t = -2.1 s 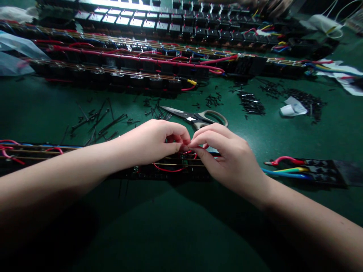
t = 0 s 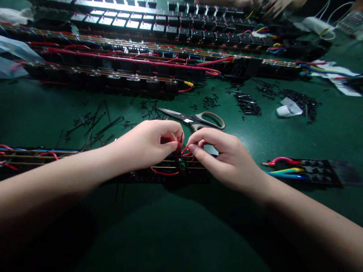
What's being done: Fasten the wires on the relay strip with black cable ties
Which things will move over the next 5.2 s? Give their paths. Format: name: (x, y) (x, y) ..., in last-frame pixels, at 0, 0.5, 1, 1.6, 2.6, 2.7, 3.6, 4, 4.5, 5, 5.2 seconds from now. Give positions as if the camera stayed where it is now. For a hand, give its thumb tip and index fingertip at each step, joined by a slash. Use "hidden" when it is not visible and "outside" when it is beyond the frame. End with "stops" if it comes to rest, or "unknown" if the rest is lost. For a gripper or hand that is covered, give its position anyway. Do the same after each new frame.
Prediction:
black cable tie: hidden hidden hidden hidden (142, 126) (149, 126) (182, 137) (184, 137) (182, 127) stops
left hand: (177, 143)/(178, 148) (177, 145)/(177, 149) (180, 144)/(179, 147) (109, 119)/(98, 124) (136, 129)/(132, 130) (145, 127)/(143, 129) (175, 135)/(172, 139) (175, 137)/(172, 138) (161, 138)/(161, 133) (158, 130)/(157, 132) (161, 125)/(162, 125)
right hand: (190, 146)/(188, 152) (189, 151)/(185, 155) (187, 151)/(183, 157) (186, 152)/(183, 157) (186, 153)/(183, 157) (187, 152)/(184, 157) (188, 141)/(190, 148) (190, 136)/(191, 141) (198, 131)/(199, 136) stops

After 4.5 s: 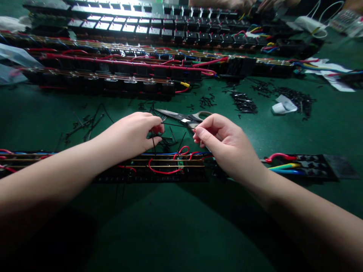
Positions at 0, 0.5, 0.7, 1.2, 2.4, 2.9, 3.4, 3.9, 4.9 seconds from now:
black cable tie: (179, 126) (178, 127) (179, 127) (179, 127) (183, 124) (184, 124) (183, 124) (184, 126) (183, 135)
black cable tie: hidden hidden (166, 125) (161, 126) (166, 137) (166, 137) (165, 139) (165, 140) hidden
left hand: (160, 138)/(159, 134) (156, 130)/(155, 132) (158, 125)/(160, 125) (155, 130)/(160, 127) (171, 127)/(168, 117) (170, 127)/(169, 119) (171, 129)/(170, 123) (174, 130)/(170, 125) (175, 133)/(178, 131)
right hand: (195, 130)/(196, 135) (195, 131)/(195, 135) (194, 130)/(196, 135) (194, 130)/(196, 136) (196, 127)/(199, 133) (197, 126)/(200, 132) (197, 125)/(201, 131) (197, 127)/(200, 134) (187, 138)/(192, 142)

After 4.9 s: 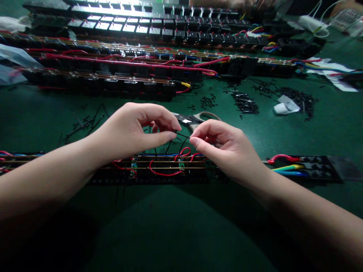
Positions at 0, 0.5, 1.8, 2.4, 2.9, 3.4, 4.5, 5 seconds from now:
black cable tie: (184, 136) (184, 138) (193, 131) (208, 125) (199, 137) (196, 143) (190, 147) (186, 151)
black cable tie: hidden hidden hidden (171, 138) (140, 212) stops
left hand: (176, 134)/(179, 132) (175, 137)/(176, 136) (177, 138)/(176, 140) (173, 121)/(167, 119) (182, 144)/(177, 150) (176, 147)/(174, 152) (178, 151)/(192, 143) (177, 152)/(188, 149)
right hand: (188, 139)/(193, 143) (187, 141)/(192, 144) (193, 134)/(198, 135) (198, 128)/(205, 131) (192, 139)/(199, 140) (189, 145)/(194, 151) (186, 152)/(187, 155) (185, 152)/(186, 154)

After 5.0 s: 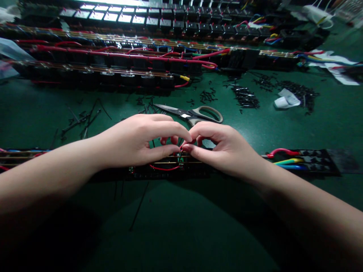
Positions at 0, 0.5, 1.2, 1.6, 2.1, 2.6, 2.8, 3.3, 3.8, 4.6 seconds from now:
black cable tie: (186, 145) (185, 148) (183, 149) (180, 151) (179, 152) (179, 154) (179, 153) (178, 152) hidden hidden
left hand: (176, 146)/(187, 143) (177, 149)/(185, 149) (178, 169)/(174, 179) (177, 174)/(172, 183) (178, 179)/(173, 187) (178, 178)/(172, 189) (179, 176)/(171, 186) (181, 175)/(171, 185) (169, 164)/(168, 174) (167, 167)/(170, 177)
right hand: (184, 146)/(186, 148) (186, 149)/(186, 151) (185, 148)/(185, 151) (184, 148)/(185, 151) (183, 151)/(180, 154) (185, 155)/(181, 158) (186, 153)/(184, 157) (186, 145)/(188, 149) (191, 139)/(193, 145) (187, 141)/(190, 147)

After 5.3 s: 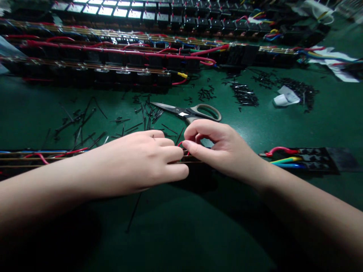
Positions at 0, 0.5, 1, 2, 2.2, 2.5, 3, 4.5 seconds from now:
left hand: (169, 165)/(168, 172) (177, 164)/(176, 169) (177, 164)/(173, 166) (180, 163)/(170, 166) (180, 163)/(171, 167) (177, 161)/(171, 165) (176, 159)/(169, 162) (175, 160)/(166, 162)
right hand: (184, 142)/(186, 147) (181, 151)/(183, 153) (183, 153)/(184, 156) (182, 154)/(182, 156) (182, 154)/(182, 156) (183, 153)/(183, 157) (186, 152)/(182, 159) (189, 154)/(184, 161)

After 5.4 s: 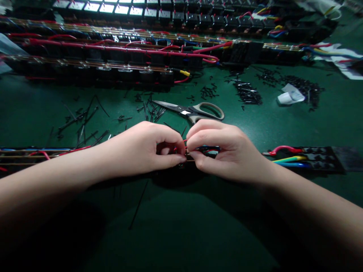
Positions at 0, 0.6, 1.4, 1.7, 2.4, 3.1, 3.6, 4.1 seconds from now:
black cable tie: (187, 152) (187, 153) hidden hidden (178, 170) (179, 169) stops
left hand: (181, 158)/(174, 159) (175, 158)/(176, 162) (188, 163)/(166, 184) (190, 181)/(170, 198) (182, 190)/(178, 193) (178, 182)/(181, 183) (177, 178)/(181, 180) (181, 190)/(184, 185)
right hand: (192, 151)/(189, 160) (194, 152)/(191, 159) (179, 168)/(180, 164) (177, 168)/(177, 163) (179, 164)/(178, 164) stops

